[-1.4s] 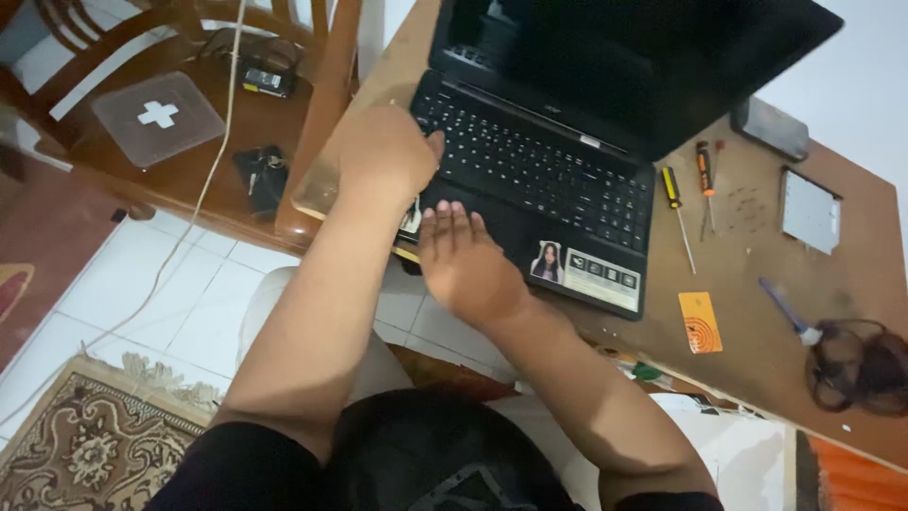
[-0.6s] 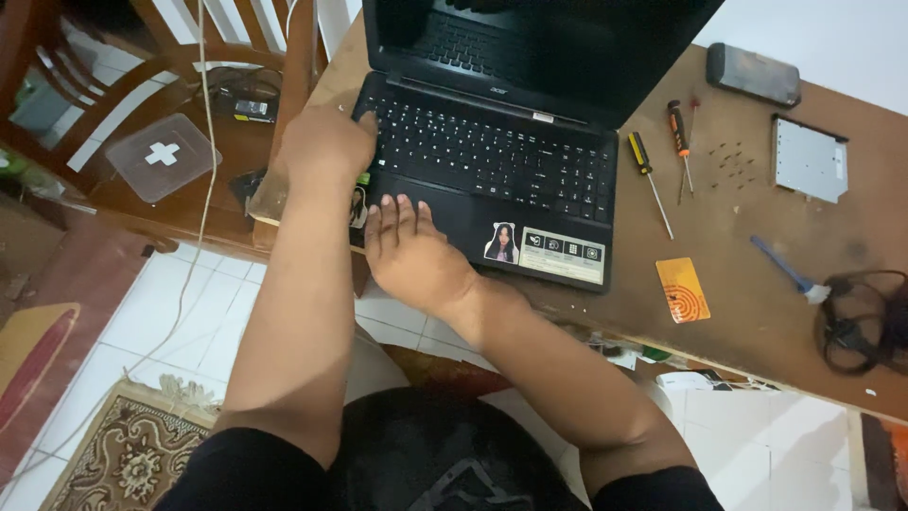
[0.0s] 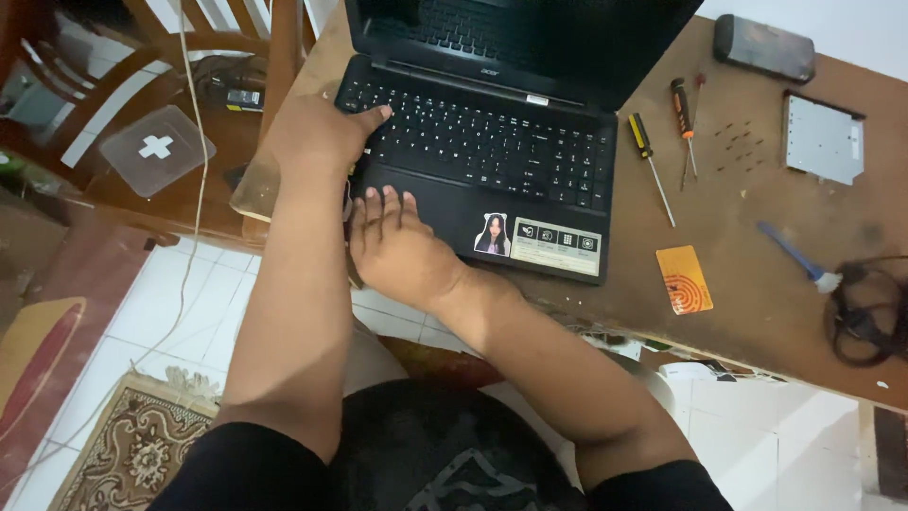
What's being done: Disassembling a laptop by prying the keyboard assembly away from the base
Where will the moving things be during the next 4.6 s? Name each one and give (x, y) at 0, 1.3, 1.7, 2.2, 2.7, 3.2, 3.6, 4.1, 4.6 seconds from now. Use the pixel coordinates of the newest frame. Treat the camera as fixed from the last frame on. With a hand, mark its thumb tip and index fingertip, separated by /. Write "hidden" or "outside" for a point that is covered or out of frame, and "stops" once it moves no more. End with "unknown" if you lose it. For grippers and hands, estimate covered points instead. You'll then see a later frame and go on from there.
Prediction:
left hand: (389, 105)/(350, 111) (400, 72)/(368, 36) (401, 67)/(365, 27) (398, 70)/(360, 10) (397, 69)/(358, 13) (397, 73)/(355, 28) (400, 74)/(362, 35) (402, 73)/(366, 48) (399, 71)/(353, 42)
right hand: (375, 234)/(358, 206) (377, 232)/(359, 207) (376, 226)/(362, 203) (577, 114)/(611, 126) (575, 129)/(630, 124) (565, 128)/(627, 129) (565, 129)/(633, 118) (565, 93)/(630, 111) (557, 100)/(605, 111)

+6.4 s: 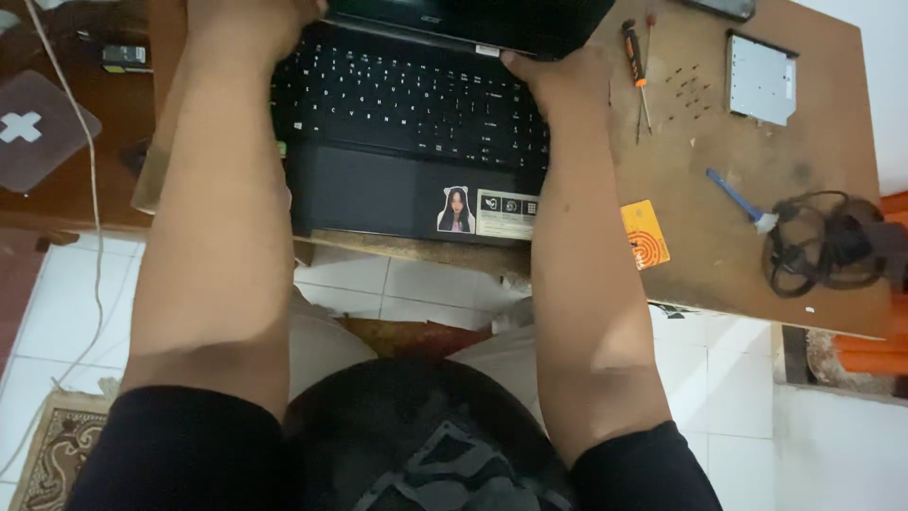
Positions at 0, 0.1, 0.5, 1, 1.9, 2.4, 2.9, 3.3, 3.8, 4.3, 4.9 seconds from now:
black Acer laptop: (420, 78) (418, 81) (422, 60) (426, 62) (422, 53) (422, 53) (423, 54) (426, 61) (422, 53) (418, 51) (413, 47)
right hand: (505, 62)/(556, 60) (520, 59)/(568, 56) (396, 58)/(394, 27) (361, 67)/(339, 41) (329, 39)/(294, 19) (327, 34)/(310, 23) (332, 45)/(303, 22) (386, 40)/(357, 30) (366, 43)/(327, 28) (352, 33)/(336, 16) (341, 25)/(341, 28)

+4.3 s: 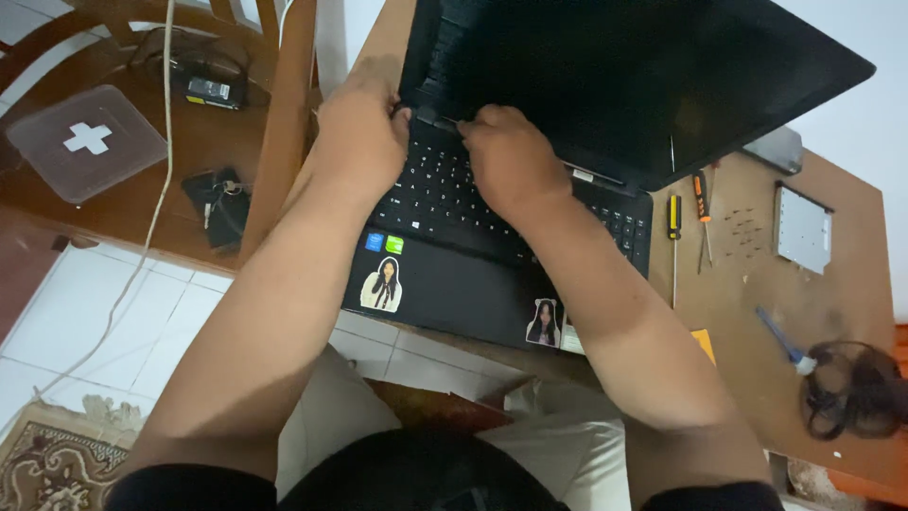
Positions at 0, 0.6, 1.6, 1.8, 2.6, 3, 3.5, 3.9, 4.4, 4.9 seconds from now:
black Acer laptop: (528, 170) (524, 166) (526, 170) (526, 172) (514, 174) (528, 173) (529, 174) (538, 182) (546, 192) (543, 196)
left hand: (401, 107)/(392, 106) (389, 109)/(391, 112) (391, 106)/(400, 105) (388, 105)/(399, 105) (394, 93)/(395, 109) (393, 96)/(391, 114) (401, 115)/(398, 116) (400, 284)/(386, 211) (420, 336)/(370, 224) (363, 326)/(376, 221)
right hand: (471, 145)/(457, 126) (460, 134)/(457, 135) (433, 125)/(419, 122) (434, 131)/(427, 126) (557, 181)/(538, 164) (591, 196)/(583, 185) (666, 287)/(656, 274) (583, 384)/(644, 298) (598, 371)/(664, 300) (621, 360)/(667, 312)

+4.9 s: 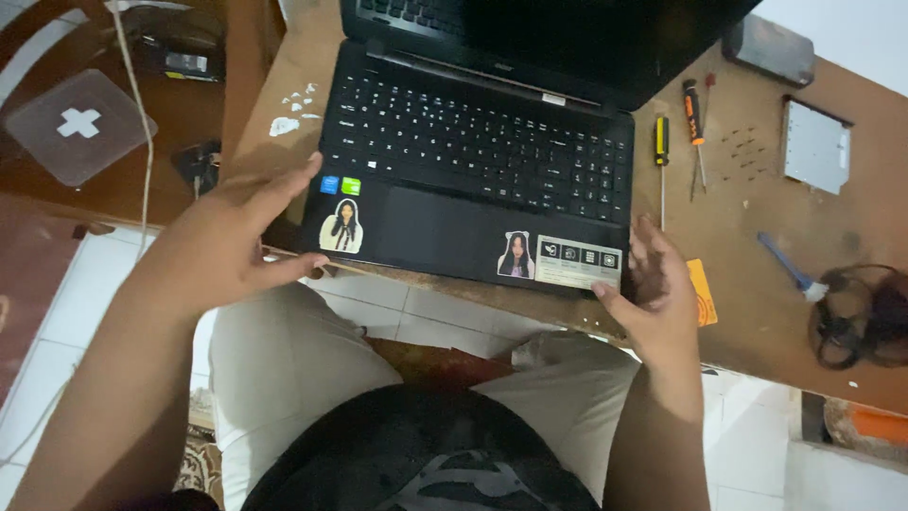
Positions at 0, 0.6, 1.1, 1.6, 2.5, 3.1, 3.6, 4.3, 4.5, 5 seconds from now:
black Acer laptop: (492, 114) (481, 119) (483, 124) (490, 130) (515, 175) (502, 184) (476, 172) (464, 166) stops
left hand: (317, 265)/(316, 155) (325, 264)/(270, 158) (362, 272)/(281, 154) (357, 240)/(316, 242) (386, 203)/(334, 120) (379, 222)/(342, 166) (305, 268)/(333, 191) (303, 254)/(347, 193) (304, 249)/(358, 213) (292, 225)/(327, 202)
right hand: (597, 288)/(642, 232) (580, 304)/(626, 227) (579, 306)/(630, 225) (575, 308)/(662, 219) (587, 304)/(654, 224) (580, 303)/(650, 224) (582, 296)/(641, 223) (584, 305)/(630, 218) (588, 303)/(634, 216) (601, 294)/(623, 229)

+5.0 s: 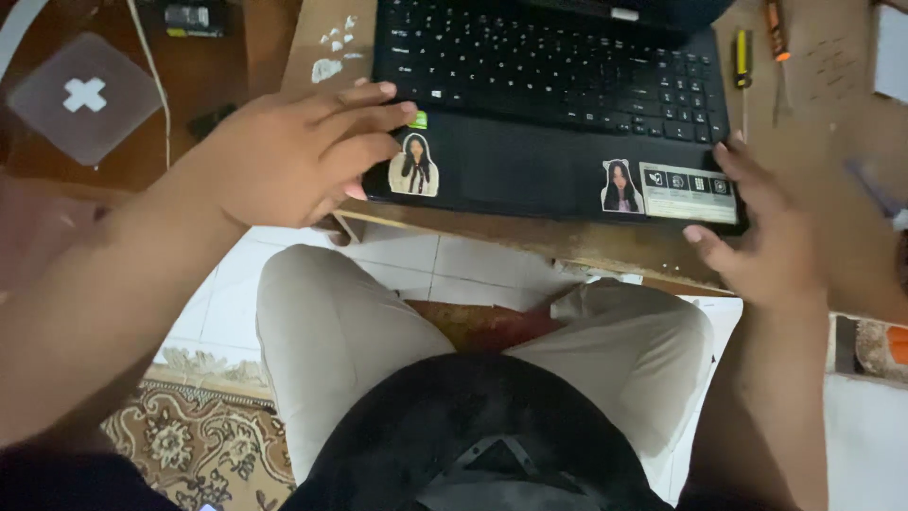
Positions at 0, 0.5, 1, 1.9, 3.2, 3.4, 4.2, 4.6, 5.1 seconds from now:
black Acer laptop: (550, 78) (551, 41) (446, 26) (510, 18) (535, 20) (536, 11) (569, 8) (597, 32) (581, 32)
orange plastic card: (792, 234) (792, 234) (792, 234) (792, 234) (792, 234) (792, 234) (792, 234) (773, 233) (875, 214)
left hand: (362, 170)/(400, 139) (355, 111)/(383, 82) (351, 100)/(377, 68) (340, 99)/(383, 57) (378, 116)/(429, 131) (410, 88)/(430, 115) (433, 83)/(412, 54) (443, 129)/(399, 119) (423, 121)/(376, 120)
right hand: (695, 227)/(724, 150) (671, 153)/(665, 91) (466, 127)/(426, 97) (507, 117)/(470, 113) (496, 108)/(497, 129) (506, 96)/(513, 133) outside/(906, 145) (743, 243)/(783, 251) (886, 219)/(882, 219)

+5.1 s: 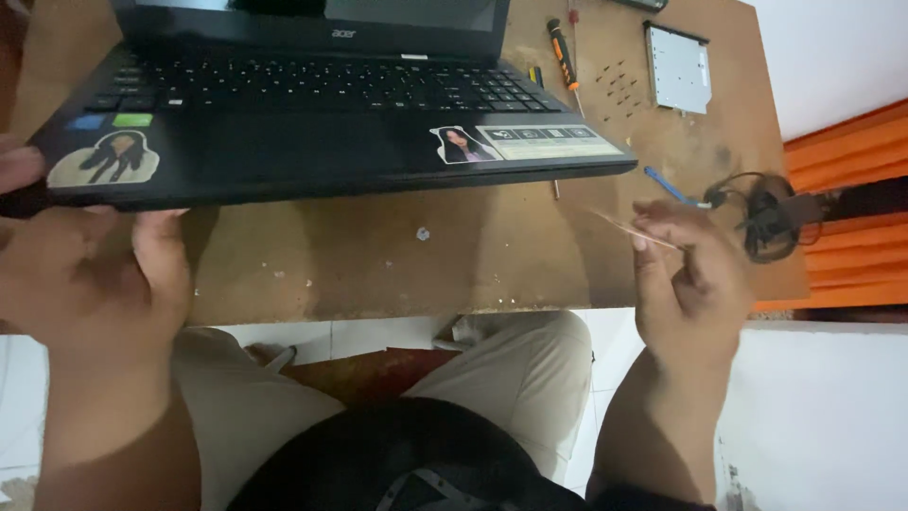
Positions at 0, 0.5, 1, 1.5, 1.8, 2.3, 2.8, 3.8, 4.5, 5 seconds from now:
black Acer laptop: (338, 88) (307, 77) (282, 76) (261, 76) (269, 72) (267, 67) (222, 61) (159, 61) (169, 64) (166, 66)
orange plastic card: (631, 230) (520, 187) (372, 205) (406, 182) (407, 181) (343, 188) (241, 204) (74, 221) (67, 235) (97, 218)
left hand: (164, 209)/(96, 219) (156, 223)/(128, 204) (179, 178)/(148, 204) (149, 175)/(129, 207) (169, 171)/(136, 210) (163, 170)/(136, 201) (149, 167)/(109, 202) (125, 177)/(102, 197) (198, 187)/(54, 151) (175, 176)/(95, 176)
right hand: (644, 231)/(643, 230) (585, 198)/(572, 199) (461, 188)/(444, 196) (524, 163)/(483, 173) (505, 165)/(478, 167) (444, 170)/(416, 175) (335, 178)/(330, 179) (195, 184)/(177, 168) (255, 202)/(218, 179) (282, 181)/(246, 162)

